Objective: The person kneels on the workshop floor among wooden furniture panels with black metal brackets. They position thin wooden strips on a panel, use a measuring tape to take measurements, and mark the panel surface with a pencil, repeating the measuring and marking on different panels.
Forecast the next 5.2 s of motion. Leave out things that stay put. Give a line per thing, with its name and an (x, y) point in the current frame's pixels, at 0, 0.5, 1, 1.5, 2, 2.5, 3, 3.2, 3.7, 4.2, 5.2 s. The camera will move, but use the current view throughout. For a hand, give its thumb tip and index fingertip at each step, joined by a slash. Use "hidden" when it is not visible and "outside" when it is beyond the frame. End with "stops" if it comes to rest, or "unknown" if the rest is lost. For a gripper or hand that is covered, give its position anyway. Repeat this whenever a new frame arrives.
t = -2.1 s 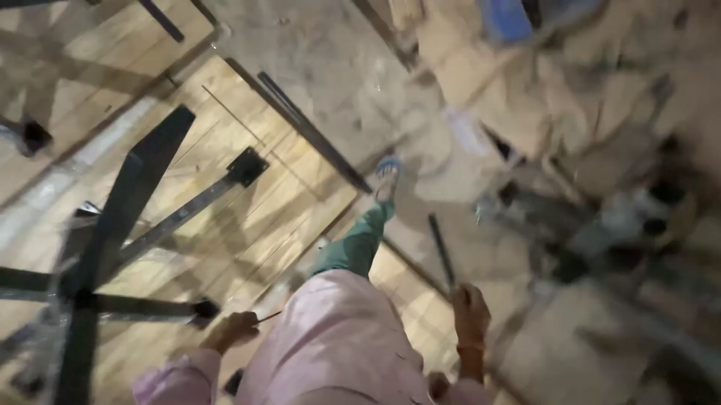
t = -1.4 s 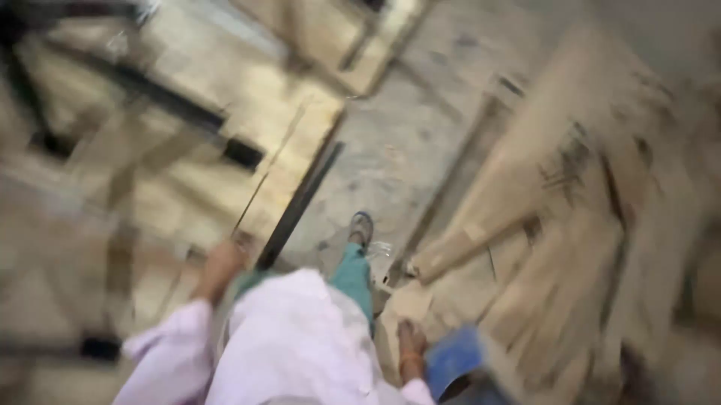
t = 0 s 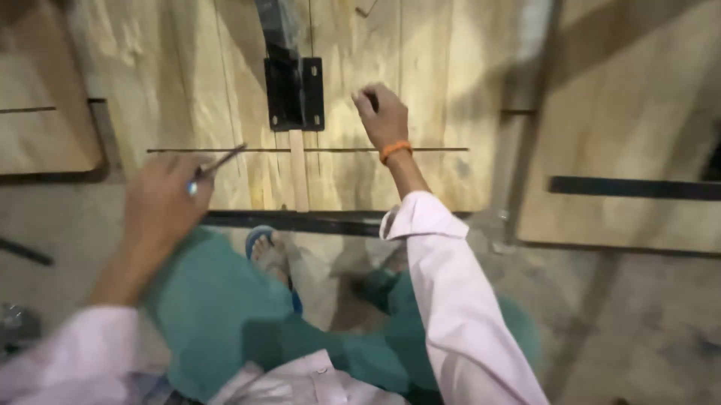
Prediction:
short red pencil: hidden (342, 121) (321, 120) hidden hidden hidden hidden (325, 120) hidden hidden hidden
thin metal rod tool: (223, 161) (311, 234) (318, 246) (325, 258) (325, 258) (325, 256) (325, 255) (320, 256) stops
left hand: (208, 175)/(205, 165) (301, 239)/(301, 224) (311, 256)/(314, 244) (311, 256)/(315, 244) (311, 256)/(314, 244) (313, 260)/(315, 244) (311, 255)/(314, 242) (309, 254)/(313, 241) (308, 254)/(312, 241) stops
right hand: (355, 93)/(363, 94) (341, 122)/(342, 116) (323, 121)/(320, 116) (322, 122)/(314, 117) (326, 128)/(319, 122) (325, 119)/(321, 115) (314, 123)/(313, 120) (325, 121)/(329, 118) (324, 115)/(331, 122) (324, 118)/(333, 125) unknown

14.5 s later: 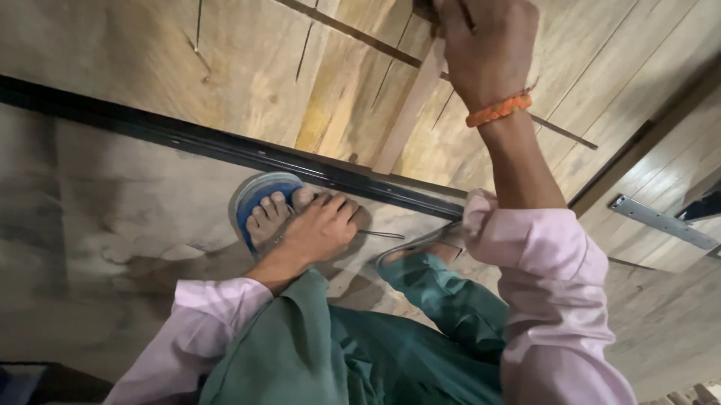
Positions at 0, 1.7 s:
right hand: outside/(445, 4) outside

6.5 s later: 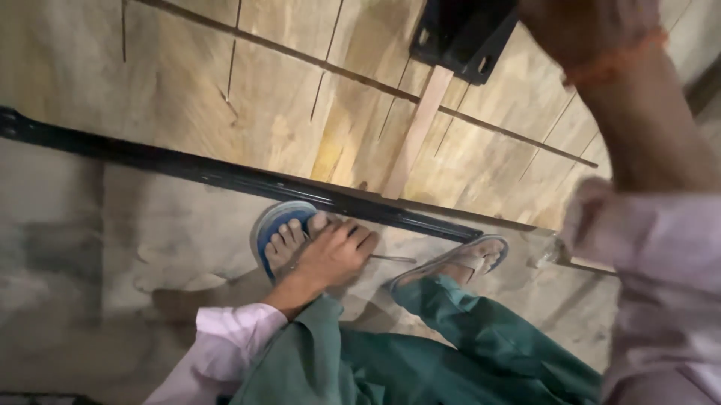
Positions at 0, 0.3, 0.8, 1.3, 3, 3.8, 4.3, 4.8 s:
short wooden strip: (417, 132) (417, 132) (427, 136) (245, 179) outside outside outside outside
thin metal rod tool: (392, 258) (403, 225) (422, 165) (233, 213) outside outside outside hidden
left hand: (364, 253)/(371, 239) (391, 234)/(407, 214) (408, 178)/(409, 135) (247, 239)/(224, 205) outside outside outside outside

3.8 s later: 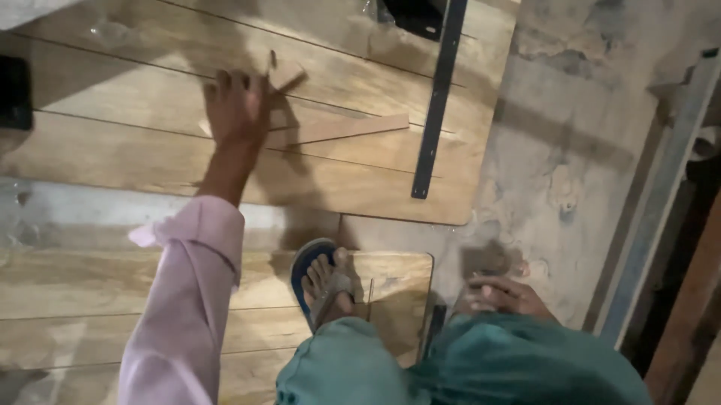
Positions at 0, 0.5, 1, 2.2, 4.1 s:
short wooden strip: (266, 97) (239, 86) stops
long wooden strip: (313, 133) (313, 133) (313, 133) (396, 135) (369, 123)
short red pencil: hidden (399, 212) hidden (312, 143) (311, 140)
thin metal rod tool: (272, 64) (285, 112) hidden (307, 126) hidden
left hand: (266, 96)/(258, 84) (288, 142)/(283, 102) (309, 217)/(311, 217) (313, 146)/(312, 142) unknown
right hand: (486, 287)/(472, 284) (404, 222)/(400, 206) (344, 207)/(334, 180) (395, 193)/(400, 171) (390, 221)/(377, 201)

